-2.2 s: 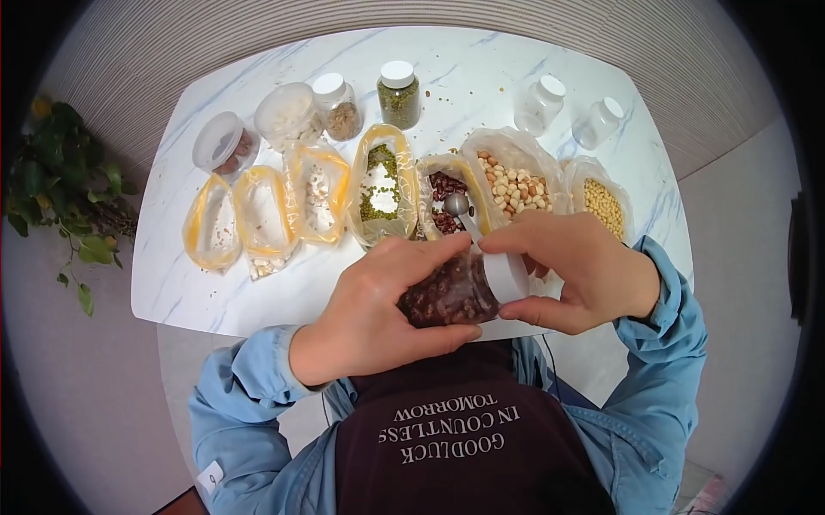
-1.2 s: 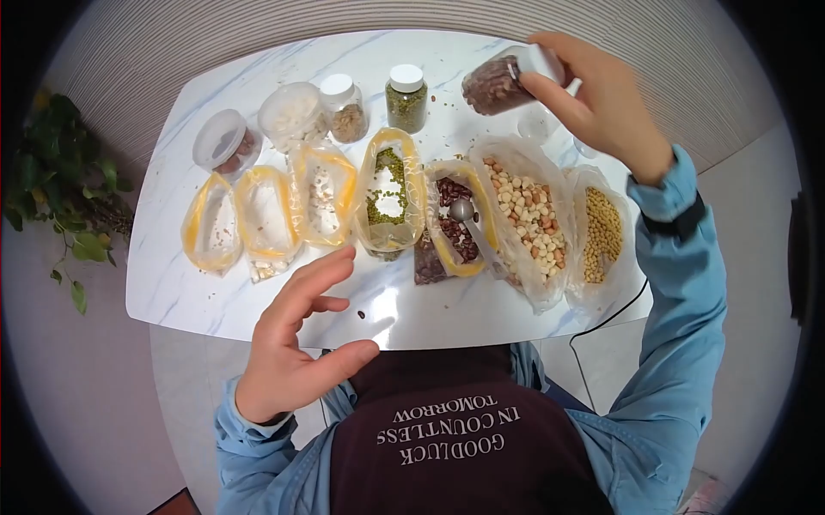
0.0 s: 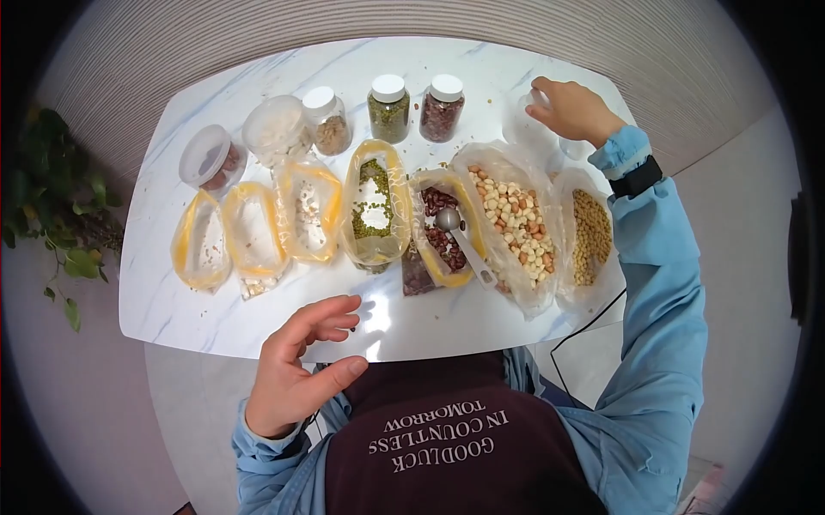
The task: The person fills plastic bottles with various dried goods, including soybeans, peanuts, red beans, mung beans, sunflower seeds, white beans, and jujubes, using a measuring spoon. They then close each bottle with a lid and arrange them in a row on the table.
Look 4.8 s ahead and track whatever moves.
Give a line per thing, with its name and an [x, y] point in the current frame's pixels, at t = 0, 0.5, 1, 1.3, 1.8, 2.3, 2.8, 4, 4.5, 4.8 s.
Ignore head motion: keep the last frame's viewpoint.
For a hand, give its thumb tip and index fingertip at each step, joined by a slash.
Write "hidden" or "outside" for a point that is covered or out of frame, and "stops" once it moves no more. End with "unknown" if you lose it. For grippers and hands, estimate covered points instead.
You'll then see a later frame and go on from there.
clear plastic bottle: [528, 116] [566, 149] [513, 393] [499, 398] [476, 442] [443, 411] [379, 392] [502, 127] [496, 136] [496, 167]
white bottle lid: [540, 98] [612, 147] [549, 393] [532, 402] [517, 446] [532, 409] [464, 317] stops
metal measuring spoon: [465, 245] [465, 245] [465, 245] [465, 245] [465, 245] [465, 245] [465, 245] [555, 220] [546, 190] [546, 195]
left hand: [364, 367]/[347, 299] [405, 374]/[392, 308] [495, 421]/[528, 356] [495, 410]/[515, 362] [479, 473]/[502, 402] [442, 453]/[460, 374] [389, 440]/[401, 356] [519, 189]/[491, 108] [512, 198]/[485, 103] [531, 224]/[481, 124]
right hand: [530, 107]/[542, 92] [591, 164]/[608, 126] [524, 412]/[552, 365] [502, 417]/[526, 379] [496, 475]/[515, 432] [512, 432]/[524, 380] [461, 336]/[470, 300] [595, 230]/[590, 217] [571, 181]/[564, 171] [587, 182]/[576, 178]

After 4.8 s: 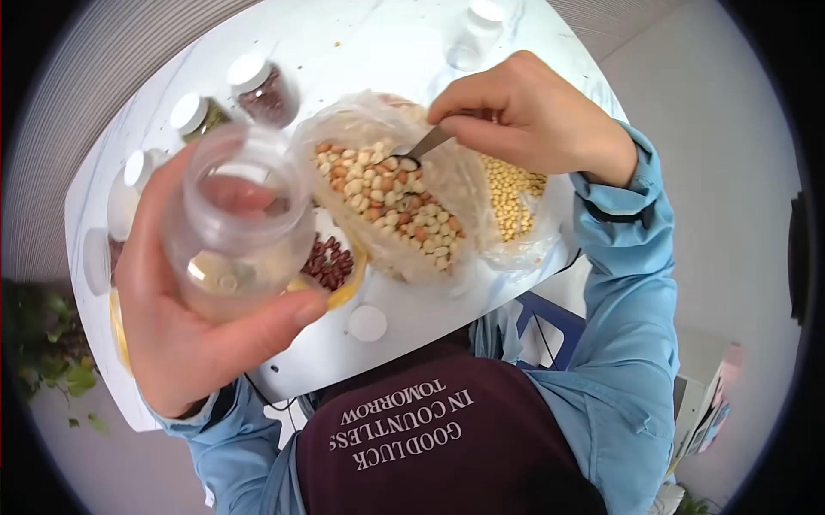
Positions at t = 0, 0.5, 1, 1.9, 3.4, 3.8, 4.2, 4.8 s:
clear plastic bottle: [239, 225] [253, 222] [262, 217] [324, 210] [271, 194] [270, 193] [285, 200] [313, 207]
metal measuring spoon: [427, 143] [420, 154] [427, 142] [457, 83] [418, 154] [420, 152] [432, 140] [469, 88]
left hand: [312, 302]/[226, 145] [318, 301]/[231, 147] [312, 288]/[237, 146] [354, 279]/[291, 164] [308, 254]/[237, 152] [305, 253]/[236, 147] [313, 254]/[256, 152] [353, 272]/[292, 163]
right hand: [462, 120]/[447, 118] [452, 133]/[436, 131] [452, 102]/[439, 116] [565, 16]/[510, 24] [451, 132]/[436, 137] [456, 135]/[438, 133] [472, 116]/[450, 122] [574, 52]/[524, 50]

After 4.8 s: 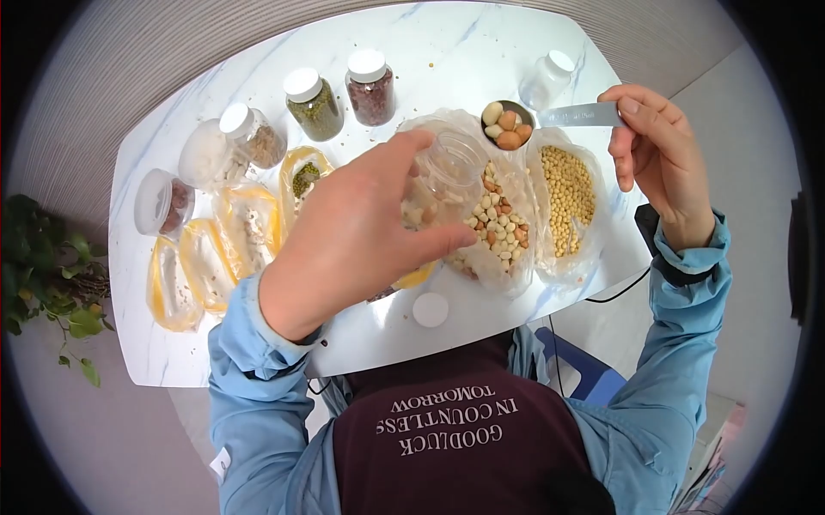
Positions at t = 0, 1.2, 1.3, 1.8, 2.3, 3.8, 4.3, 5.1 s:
clear plastic bottle: [436, 178] [430, 170] [429, 169] [429, 171] [445, 183] [408, 154] [427, 173] [446, 192]
metal measuring spoon: [554, 118] [513, 178] [497, 185] [508, 170] [547, 120] [498, 181] [515, 155] [532, 158]
left hand: [456, 237]/[425, 141] [438, 218]/[419, 121] [439, 216]/[419, 122] [448, 222]/[422, 127] [454, 239]/[428, 142] [428, 204]/[394, 109] [437, 223]/[416, 129] [473, 240]/[434, 137]
right hand: [627, 102]/[596, 97] [535, 187]/[517, 173] [531, 189]/[517, 178] [547, 151]/[529, 157] [614, 109]/[586, 109] [532, 160]/[517, 170] [561, 136]/[542, 142] [615, 174]/[596, 149]

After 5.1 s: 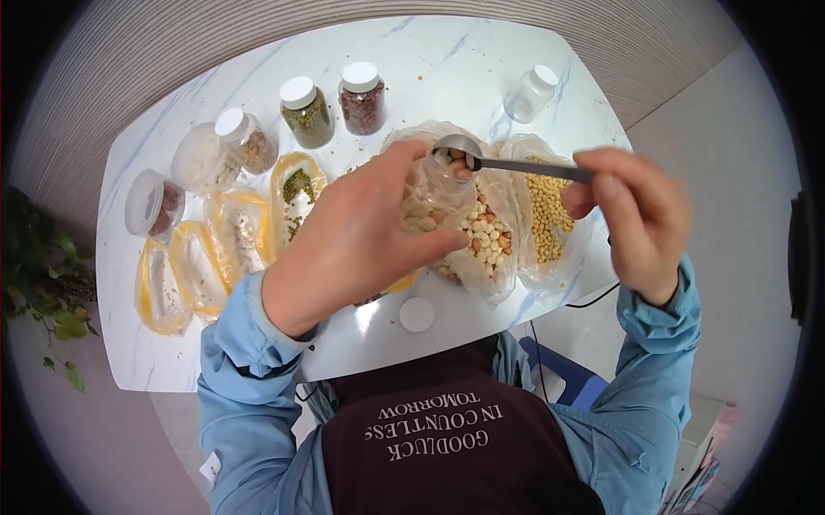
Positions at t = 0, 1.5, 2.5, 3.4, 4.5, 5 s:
clear plastic bottle: [434, 197] [419, 180] [435, 197] [409, 167] [432, 196] [432, 188]
metal measuring spoon: [516, 165] [492, 188] [510, 170] [471, 186] [524, 129] [527, 145]
left hand: [460, 243]/[424, 145] [430, 225]/[407, 141] [457, 241]/[426, 148] [427, 219]/[397, 132] [452, 249]/[425, 158] [452, 241]/[423, 151]
right hand: [593, 178]/[576, 155] [529, 170]/[511, 177] [590, 190]/[575, 160] [508, 182]/[490, 176] [600, 119]/[565, 115] [601, 178]/[588, 153]

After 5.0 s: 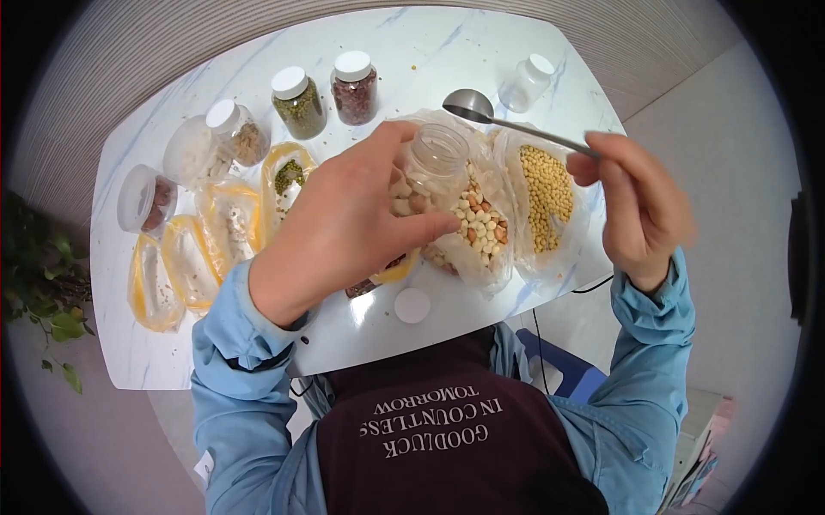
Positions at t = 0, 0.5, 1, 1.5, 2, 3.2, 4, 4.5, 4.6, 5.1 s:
clear plastic bottle: [425, 174] [419, 170] [420, 171] [427, 182] [436, 189] [421, 173] [435, 191] [435, 189] [436, 188] [407, 159]
metal measuring spoon: [522, 127] [486, 177] [490, 190] [530, 132] [515, 162] [488, 181] [514, 137] [510, 160] [512, 164] [487, 177]
left hand: [446, 228]/[415, 136] [435, 218]/[408, 132] [433, 219]/[407, 132] [443, 232]/[414, 141] [450, 238]/[423, 144] [437, 223]/[407, 132] [450, 237]/[424, 147] [453, 239]/[424, 148] [452, 238]/[423, 147] [414, 206]/[392, 122]
right hand: [599, 162]/[585, 135] [525, 182]/[509, 171] [527, 165]/[510, 172] [589, 120]/[563, 122] [594, 178]/[578, 151] [524, 160]/[507, 168] [595, 122]/[562, 117] [590, 170]/[568, 148] [591, 186]/[573, 162] [530, 185]/[517, 168]

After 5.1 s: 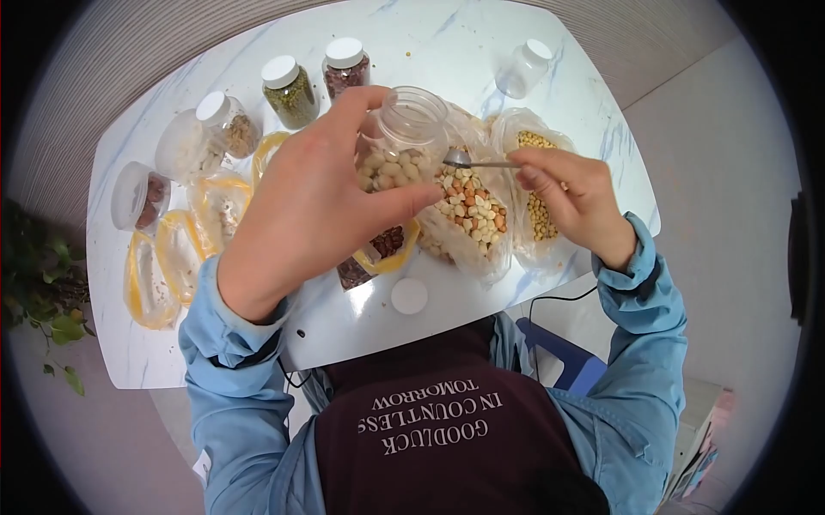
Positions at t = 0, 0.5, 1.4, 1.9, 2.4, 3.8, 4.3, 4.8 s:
clear plastic bottle: [400, 145] [398, 143] [429, 183] [433, 183] [414, 159] [422, 173] [440, 187] [430, 171]
metal measuring spoon: [485, 164] [498, 199] [532, 127] [509, 159] [482, 162] [526, 141] [517, 136] [530, 126]
left hand: [408, 194]/[384, 107] [405, 192]/[381, 108] [437, 231]/[417, 146] [451, 234]/[426, 142] [432, 208]/[401, 117] [431, 227]/[406, 139] [450, 240]/[425, 151] [449, 221]/[415, 134]
right hand: [529, 171]/[515, 154] [538, 187]/[523, 184] [597, 112]/[569, 113] [581, 185]/[567, 156] [514, 169]/[497, 156] [581, 128]/[557, 129] [598, 120]/[565, 116] [607, 156]/[588, 132]

